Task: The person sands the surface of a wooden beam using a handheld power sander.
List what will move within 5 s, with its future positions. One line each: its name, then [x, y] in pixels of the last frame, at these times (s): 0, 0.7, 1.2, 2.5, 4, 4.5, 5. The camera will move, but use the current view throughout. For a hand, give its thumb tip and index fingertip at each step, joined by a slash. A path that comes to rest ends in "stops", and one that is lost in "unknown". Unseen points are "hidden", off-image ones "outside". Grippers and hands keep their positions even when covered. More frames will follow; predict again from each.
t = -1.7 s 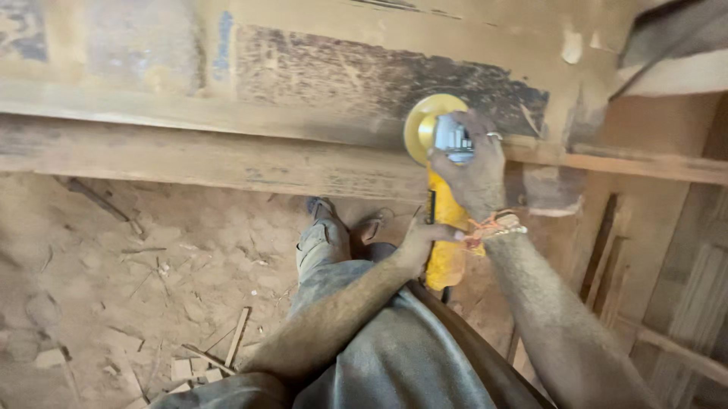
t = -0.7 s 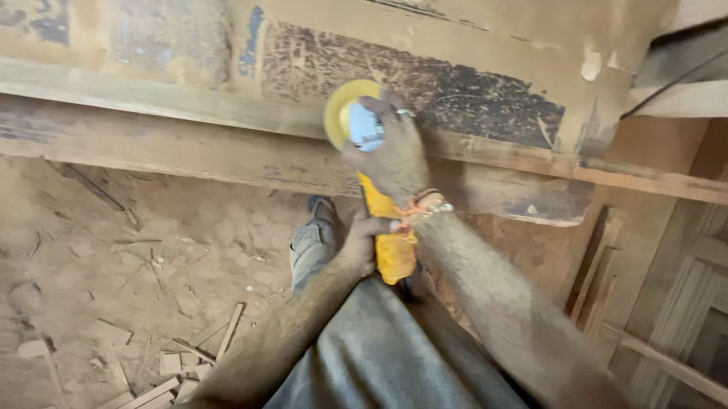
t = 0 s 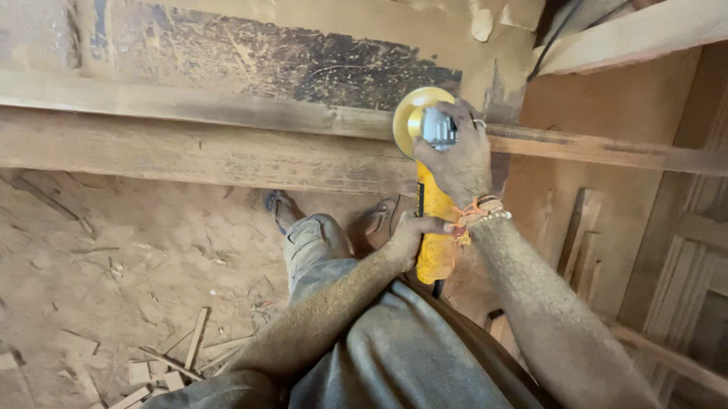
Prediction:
yellow handheld power sander: [432, 187] [403, 201] [303, 179] [515, 179] [430, 181] [480, 179] [505, 184]
left hand: [447, 228]/[455, 219] [418, 248]/[424, 226] [325, 215]/[343, 198] [529, 219]/[534, 213] [443, 210]/[452, 199] [494, 212]/[502, 207] [520, 225]/[527, 211]
right hand: [419, 142]/[442, 105] [384, 168]/[417, 130] [257, 154]/[300, 97] [517, 143]/[539, 120] [407, 134]/[425, 93] [465, 133]/[484, 97] [495, 141]/[512, 107]

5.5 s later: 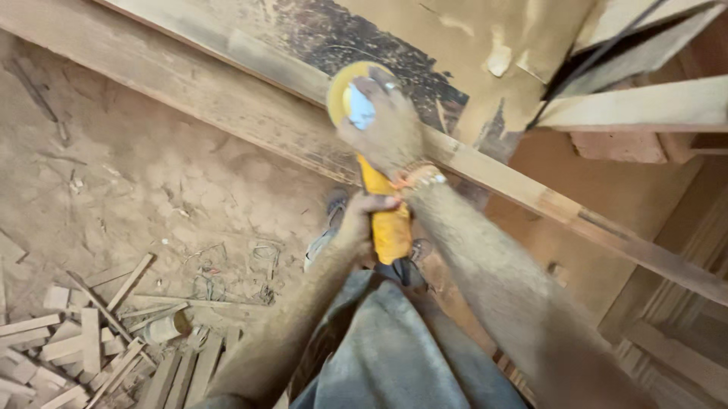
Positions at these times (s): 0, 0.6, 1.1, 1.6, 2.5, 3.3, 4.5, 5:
yellow handheld power sander: [375, 173] [412, 197] [506, 223] [561, 250] [444, 205] [539, 255] [670, 311] [607, 287]
left hand: [390, 203]/[400, 191] [422, 232]/[432, 224] [503, 258]/[508, 256] [560, 282]/[561, 277] [446, 243]/[461, 242] [534, 290]/[545, 292] [670, 349]/[669, 346] [600, 328]/[601, 323]
right hand: [345, 127]/[359, 85] [394, 148]/[412, 113] [507, 180]/[531, 150] [565, 202]/[591, 180] [432, 174]/[471, 141] [544, 223]/[579, 204] [702, 283]/[725, 271] [625, 262]/[650, 249]

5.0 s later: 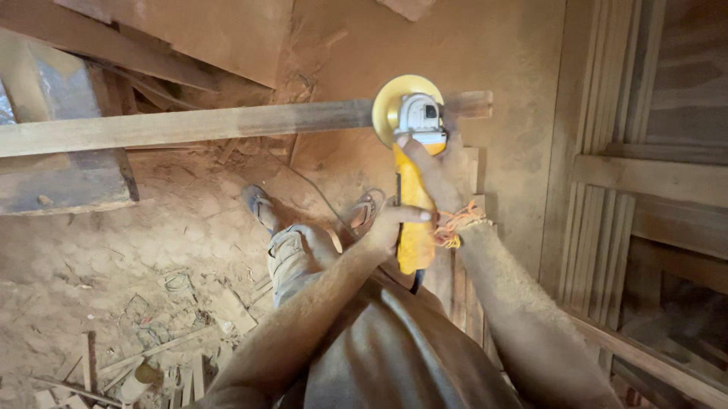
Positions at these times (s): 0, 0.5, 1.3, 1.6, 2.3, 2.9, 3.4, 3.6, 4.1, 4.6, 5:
yellow handheld power sander: [413, 173] [445, 178] [426, 171] [374, 176] [191, 223] [92, 327] [108, 322] [105, 315] [185, 260] [140, 277] [168, 283]
long wooden beam: [239, 123] [239, 123] [239, 123] [239, 123] [239, 123] [194, 104] [171, 133] [158, 144] [137, 186] stops
left hand: [424, 217]/[432, 210] [452, 218]/[456, 212] [439, 212]/[446, 200] [394, 214]/[403, 202] [228, 262]/[234, 235] [139, 356]/[141, 316] [154, 341]/[165, 302] [152, 338]/[156, 301] [222, 291]/[230, 268] [176, 296]/[206, 284] [206, 306]/[234, 289]
right hand: [406, 141]/[433, 114] [456, 138]/[479, 117] [420, 126]/[444, 89] [355, 134]/[372, 93] [253, 166]/[262, 99] [369, 128]/[389, 97] [282, 147]/[308, 140] [241, 146]/[270, 127] [135, 251]/[165, 196] [73, 266]/[106, 202] [106, 276]/[154, 211]

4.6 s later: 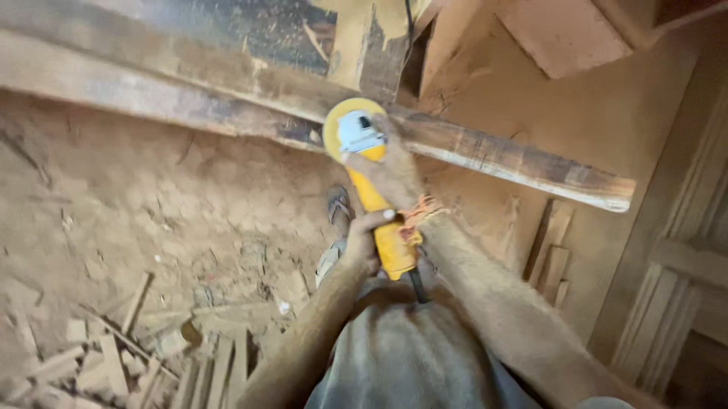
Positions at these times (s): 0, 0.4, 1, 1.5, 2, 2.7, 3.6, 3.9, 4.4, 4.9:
yellow handheld power sander: [371, 187] [385, 201] [439, 220] [492, 232] [569, 247] [481, 209] [412, 199] [450, 211] [494, 228] [553, 234]
left hand: [389, 214]/[405, 215] [401, 233]/[418, 229] [448, 258]/[458, 245] [495, 271]/[501, 268] [573, 285]/[571, 286] [490, 243]/[491, 239] [419, 231]/[430, 230] [454, 246]/[464, 241] [497, 261]/[502, 264] [557, 268]/[555, 268]
right hand: [345, 157]/[374, 115] [364, 174]/[404, 133] [429, 190]/[467, 162] [490, 202]/[526, 179] [585, 219]/[614, 207] [481, 174]/[513, 151] [400, 165]/[440, 134] [445, 180]/[483, 153] [495, 194]/[529, 174] [566, 201]/[597, 190]

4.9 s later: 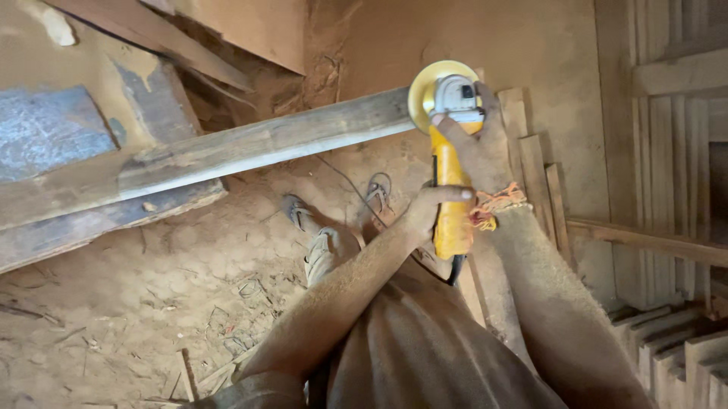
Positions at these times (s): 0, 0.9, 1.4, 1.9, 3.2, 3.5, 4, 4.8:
yellow handheld power sander: [449, 159] [434, 166] [353, 166] [235, 189] [292, 158] [322, 146] [252, 157] [13, 226]
left hand: [467, 193]/[471, 191] [443, 210]/[447, 201] [377, 200]/[388, 191] [266, 211]/[285, 196] [317, 183]/[330, 175] [343, 174]/[356, 171] [278, 182]/[295, 171] [58, 243]/[90, 222]
right hand: [439, 120]/[476, 88] [433, 130]/[470, 103] [325, 127]/[335, 86] [180, 154]/[182, 111] [250, 112]/[257, 71] [291, 98]/[305, 61] [204, 113]/[208, 70] outside

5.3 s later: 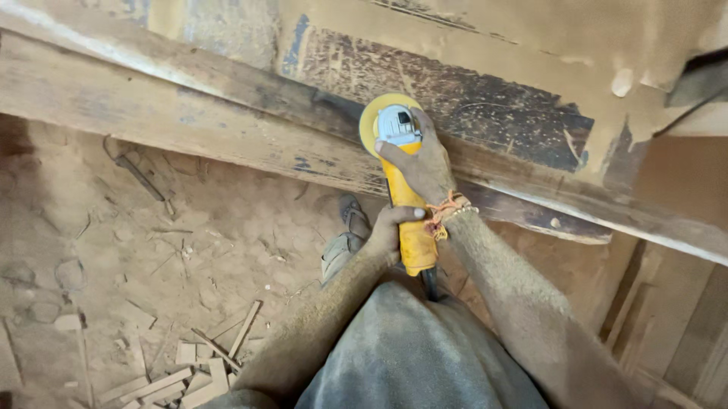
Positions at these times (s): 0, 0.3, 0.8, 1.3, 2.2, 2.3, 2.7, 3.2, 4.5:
yellow handheld power sander: [403, 184] [443, 195] [522, 216] [595, 234] [485, 222] [465, 213] [386, 196] [334, 185] [501, 229]
left hand: [418, 214]/[430, 207] [455, 228]/[465, 220] [530, 253]/[534, 249] [608, 269]/[605, 265] [492, 259]/[493, 248] [473, 251]/[476, 245] [399, 230]/[407, 222] [352, 216]/[368, 207] [508, 266]/[512, 258]
right hand: [381, 148]/[416, 110] [430, 161]/[464, 126] [517, 184]/[549, 158] [605, 198]/[633, 183] [480, 186]/[501, 157] [460, 179]/[479, 148] [369, 160]/[385, 122] [306, 154]/[346, 113] [497, 198]/[530, 175]

